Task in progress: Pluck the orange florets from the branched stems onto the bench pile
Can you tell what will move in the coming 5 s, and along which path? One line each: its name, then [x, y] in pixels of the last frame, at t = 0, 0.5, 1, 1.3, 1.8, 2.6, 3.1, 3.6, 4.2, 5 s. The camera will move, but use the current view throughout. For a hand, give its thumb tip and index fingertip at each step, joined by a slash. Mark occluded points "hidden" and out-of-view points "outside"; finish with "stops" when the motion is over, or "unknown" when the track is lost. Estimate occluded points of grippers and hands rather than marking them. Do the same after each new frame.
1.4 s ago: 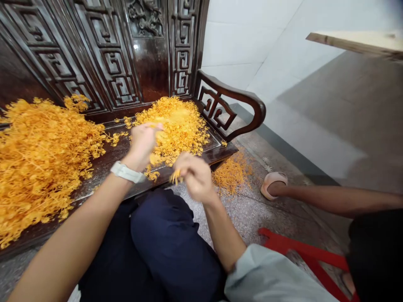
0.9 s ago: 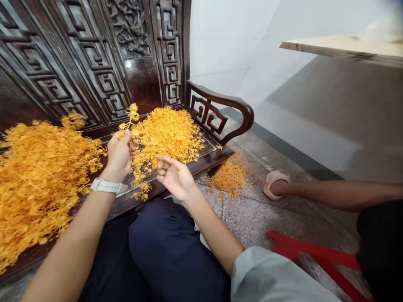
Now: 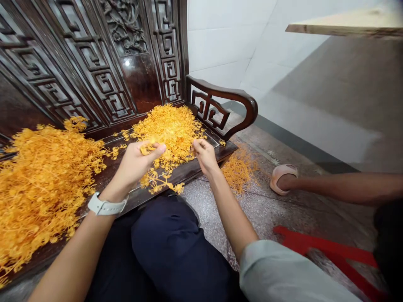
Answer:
branched orange floret stem: [155, 159] [134, 160] [151, 150] [136, 152] [139, 149] [144, 156] [124, 154] [146, 156] [142, 155] [169, 125]
left hand: [169, 146]/[161, 152] [144, 135]/[137, 139] [163, 141]/[155, 150] [145, 136]/[139, 140] [154, 136]/[150, 144] [162, 138]/[154, 153] [125, 134]/[125, 139] [158, 156]/[154, 163] [152, 150]/[148, 156] [168, 101]/[179, 132]
right hand: [192, 136]/[196, 146] [164, 132]/[160, 133] [159, 144]/[162, 151] [160, 260]/[165, 284] [155, 148]/[161, 146] [160, 147]/[174, 150] [200, 278]/[197, 274] [142, 154]/[153, 150] [251, 286]/[211, 227] [176, 116]/[184, 114]

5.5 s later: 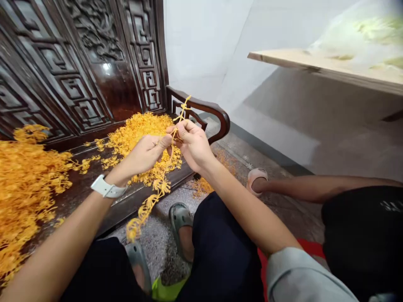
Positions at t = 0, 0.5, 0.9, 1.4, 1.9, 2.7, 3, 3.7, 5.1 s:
branched orange floret stem: [169, 151] [212, 164] [183, 160] [156, 153] [147, 155] [120, 149] [61, 129] [102, 144] [119, 162]
left hand: [176, 135]/[167, 160] [162, 170]/[158, 178] [158, 157]/[162, 154] [156, 156]/[156, 164] [149, 162]/[146, 163] [127, 156]/[123, 158] [83, 135]/[67, 145] [129, 156]/[114, 155] [122, 143]/[128, 155]
right hand: [174, 124]/[177, 133] [196, 127]/[203, 134] [185, 134]/[190, 141] [184, 130]/[185, 130] [136, 159]/[147, 160] [121, 183]/[139, 189] [146, 259]/[158, 257] [117, 153]/[130, 153] [149, 131]/[143, 143]

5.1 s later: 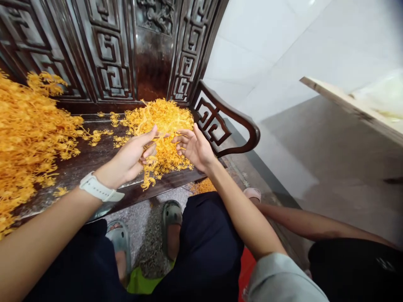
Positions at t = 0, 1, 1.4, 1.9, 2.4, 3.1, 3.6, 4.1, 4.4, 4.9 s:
branched orange floret stem: [151, 147] [169, 149] [140, 131] [146, 146] [163, 157] [139, 139] [146, 143] [98, 115] [99, 120] [122, 120]
left hand: [161, 127]/[161, 142] [165, 157]/[167, 158] [146, 136]/[147, 144] [159, 143]/[147, 152] [169, 158]/[146, 168] [148, 129]/[151, 126] [160, 132]/[159, 127] [106, 120]/[103, 117] [105, 106]/[99, 110] [153, 123]/[139, 114]
right hand: [191, 122]/[175, 132] [205, 116]/[209, 125] [176, 195]/[177, 195] [180, 130]/[171, 136] [206, 120]/[208, 133] [177, 133]/[174, 141] [147, 160]/[151, 155] [148, 224]/[156, 224] [169, 133]/[162, 139] [148, 139]/[160, 141]

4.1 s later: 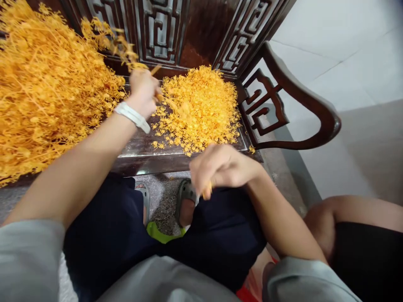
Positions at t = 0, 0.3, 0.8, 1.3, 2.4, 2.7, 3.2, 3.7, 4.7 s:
branched orange floret stem: [144, 74] [145, 80] [173, 80] [168, 82] [183, 62] [161, 60] [145, 62] [155, 66] [144, 64]
left hand: [149, 82]/[149, 76] [154, 62]/[147, 65] [205, 89]/[190, 77] [196, 94]/[193, 76] [208, 44]/[200, 60] [189, 44]/[194, 39] [151, 69]/[147, 72] [158, 66]/[163, 63] [142, 62]/[149, 65]
right hand: [196, 197]/[199, 199] [229, 102]/[212, 112] [201, 107]/[207, 114] [177, 160]/[163, 165] [197, 93]/[198, 98] [200, 86]/[203, 95] [169, 154]/[180, 169] [222, 108]/[202, 118] [175, 158]/[172, 132]

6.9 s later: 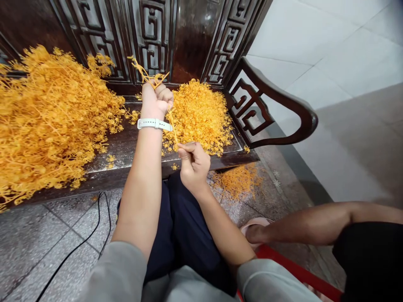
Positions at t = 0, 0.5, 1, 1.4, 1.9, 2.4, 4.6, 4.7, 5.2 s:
branched orange floret stem: [152, 81] [158, 73] [152, 61] [207, 161] [274, 179] hidden hidden hidden hidden
small loose orange floret: [247, 148] [247, 148] [247, 148] [247, 148] [247, 148] [247, 148] hidden [231, 167] [216, 162]
left hand: [155, 80]/[151, 91] [162, 77]/[158, 86] [160, 67]/[166, 72] [240, 138]/[231, 133] [185, 164]/[177, 159] [194, 166]/[186, 167] [129, 140]/[129, 135] [123, 130]/[125, 125] [121, 109]/[122, 110]
right hand: [179, 145]/[176, 150] [176, 189]/[174, 190] [200, 145]/[196, 144] [213, 151]/[206, 154] [250, 176]/[243, 184] [259, 148]/[257, 147] unknown

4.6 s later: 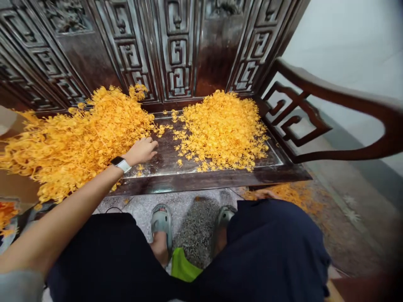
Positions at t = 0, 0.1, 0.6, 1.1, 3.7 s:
small loose orange floret: hidden [266, 186] [244, 179] hidden hidden
orange floret sprig: hidden hidden [148, 116] [122, 80] hidden
left hand: [156, 151]/[157, 147] [152, 142]/[153, 138] [152, 124]/[152, 125] [114, 78]/[117, 85] unknown

